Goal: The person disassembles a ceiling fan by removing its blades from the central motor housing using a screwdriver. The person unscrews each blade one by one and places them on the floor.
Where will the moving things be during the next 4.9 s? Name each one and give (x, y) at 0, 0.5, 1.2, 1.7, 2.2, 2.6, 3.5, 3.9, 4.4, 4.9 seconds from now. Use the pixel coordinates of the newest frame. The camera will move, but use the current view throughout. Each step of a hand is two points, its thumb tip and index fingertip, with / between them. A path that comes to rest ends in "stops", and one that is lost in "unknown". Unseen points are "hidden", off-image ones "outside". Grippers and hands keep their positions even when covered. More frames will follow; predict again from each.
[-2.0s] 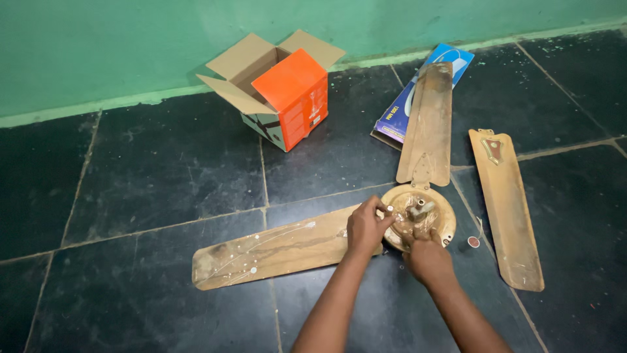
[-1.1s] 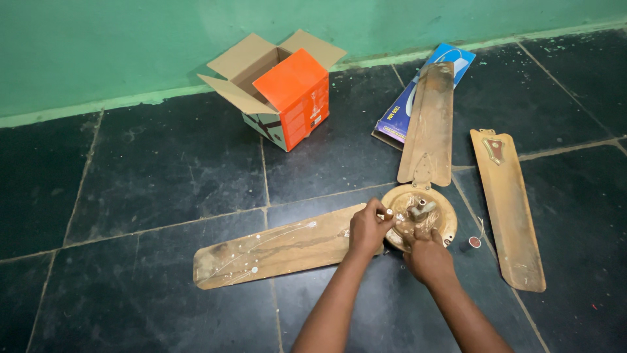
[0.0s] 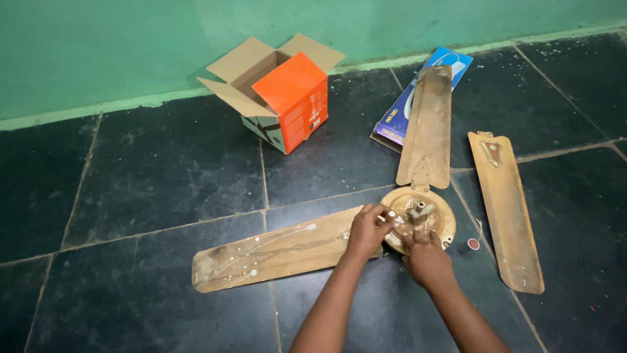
yellow-handled screwdriver: (388, 217) (385, 215) (385, 218) (392, 218) (383, 213) (390, 210) (424, 239) (422, 242) stops
left hand: (394, 222)/(390, 212) (393, 224)/(391, 209) (396, 224)/(384, 212) (396, 223)/(392, 210) (391, 217)/(386, 207) (391, 215)/(391, 201) (374, 229)/(375, 219) (384, 238)/(385, 227) (382, 233)/(384, 227) (385, 235)/(380, 231)
right hand: (406, 258)/(405, 238) (405, 259)/(404, 236) (405, 260)/(403, 235) (403, 261)/(404, 235) (403, 261)/(405, 237) (405, 259)/(404, 233) (430, 248)/(437, 237) (425, 251)/(431, 236) (426, 260)/(429, 243) (427, 262)/(431, 245)

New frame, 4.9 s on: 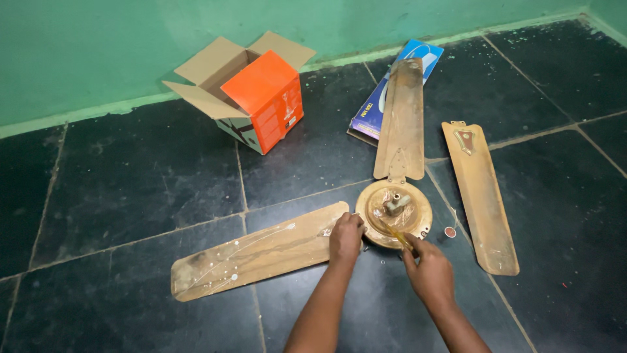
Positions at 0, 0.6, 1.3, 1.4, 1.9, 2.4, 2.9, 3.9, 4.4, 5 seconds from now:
left hand: (365, 227)/(360, 223) (366, 216)/(358, 223) (367, 226)/(367, 222) (370, 227)/(367, 223) (363, 225)/(364, 225) (370, 222)/(369, 223) (364, 219)/(365, 220) (367, 255)/(365, 260) (368, 268)/(364, 259) (350, 231)/(344, 214)
right hand: (405, 251)/(408, 233) (406, 251)/(409, 234) (406, 252)/(410, 238) (406, 252)/(410, 237) (411, 251)/(415, 236) (417, 253)/(420, 238) (415, 252)/(420, 238) (413, 252)/(417, 238) (406, 249)/(412, 237) (393, 240)/(395, 225)

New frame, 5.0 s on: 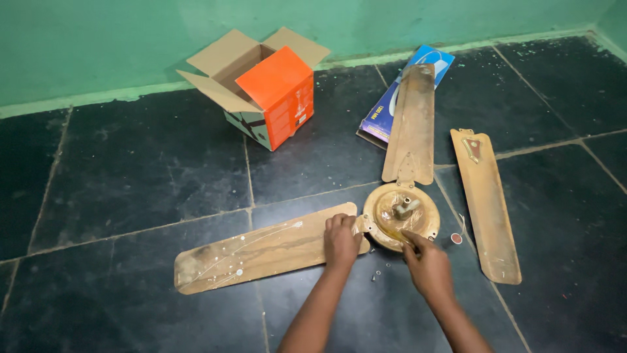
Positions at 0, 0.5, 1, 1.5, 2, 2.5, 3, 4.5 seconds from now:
yellow-handled screwdriver: (400, 236) (387, 219) (380, 219) (375, 214) (369, 209) (369, 203) (368, 204) (373, 203)
left hand: (359, 235)/(354, 218) (363, 229)/(357, 209) (367, 241)/(357, 205) (367, 235)/(359, 205) (357, 221)/(357, 204) (373, 214)/(371, 203) (371, 213)/(373, 205) (377, 207)/(378, 198)
right hand: (404, 245)/(406, 231) (395, 232)/(395, 217) (391, 227)/(388, 214) (386, 217)/(381, 211) (382, 210)/(373, 204) (379, 204)/(371, 202) (369, 198)/(386, 203) (378, 207)/(375, 198)

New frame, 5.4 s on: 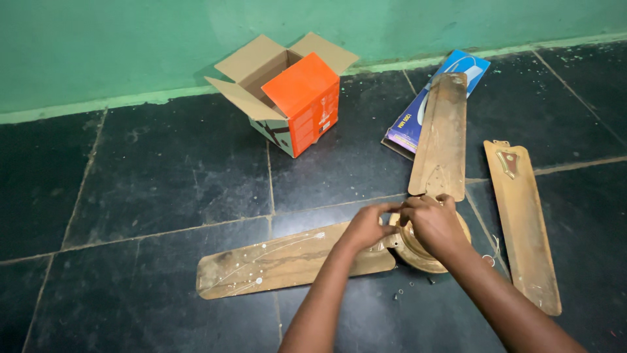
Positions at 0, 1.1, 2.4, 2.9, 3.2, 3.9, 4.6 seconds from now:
left hand: (398, 231)/(399, 206) (404, 229)/(407, 209) (405, 220)/(401, 210) (407, 226)/(401, 206) (401, 223)/(400, 211) (402, 223)/(402, 212) (408, 223)/(403, 208)
right hand: (411, 221)/(404, 221) (414, 217)/(408, 215) (406, 220)/(405, 206) (411, 216)/(407, 208) (405, 226)/(403, 208) (411, 219)/(403, 214) (410, 219)/(406, 215)

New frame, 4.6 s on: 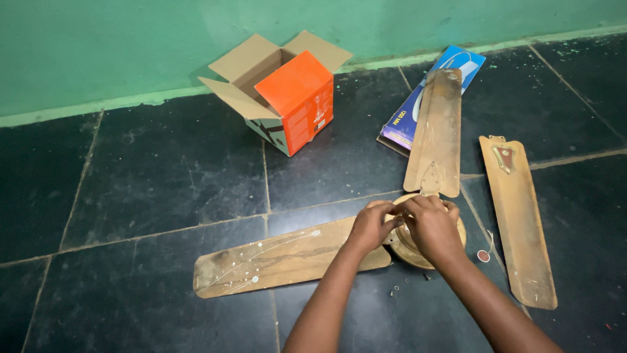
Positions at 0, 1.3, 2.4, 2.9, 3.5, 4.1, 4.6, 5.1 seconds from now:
yellow-handled screwdriver: (399, 218) (400, 217) (407, 220) (448, 221) (432, 248) (428, 243) (417, 236) (418, 236)
left hand: (402, 220)/(396, 206) (404, 225)/(396, 211) (379, 227)/(381, 212) (386, 232)/(389, 221) (388, 232)/(383, 228) (389, 225)/(381, 223) (364, 212)/(368, 220) (368, 216)/(373, 219)
right hand: (403, 217)/(399, 212) (401, 219)/(405, 215) (418, 219)/(424, 213) (464, 234)/(463, 234) (438, 261)/(449, 258) (433, 259)/(438, 246) (426, 254)/(429, 241) (428, 254)/(430, 241)

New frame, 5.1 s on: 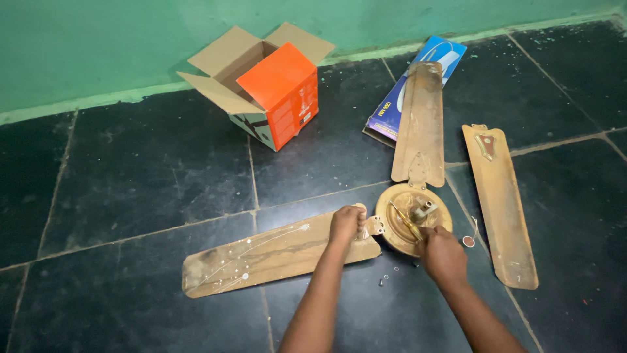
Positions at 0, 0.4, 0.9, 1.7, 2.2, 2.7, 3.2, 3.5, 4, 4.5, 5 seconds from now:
tan fan blade with white paint spots: (276, 254) (274, 253) (250, 260) (242, 257) stops
small metal screw: hidden hidden hidden hidden hidden hidden (337, 233) (338, 233) (347, 234) (356, 235) (365, 236)
left hand: (359, 208)/(364, 209) (377, 236)/(371, 218) (341, 234)/(343, 227) (341, 236)/(334, 216) (342, 234)/(336, 220) (341, 235)/(334, 227) (340, 235)/(331, 229) (339, 234)/(333, 231) (369, 251)/(367, 247) (366, 246)/(362, 238) (350, 246)/(327, 217)

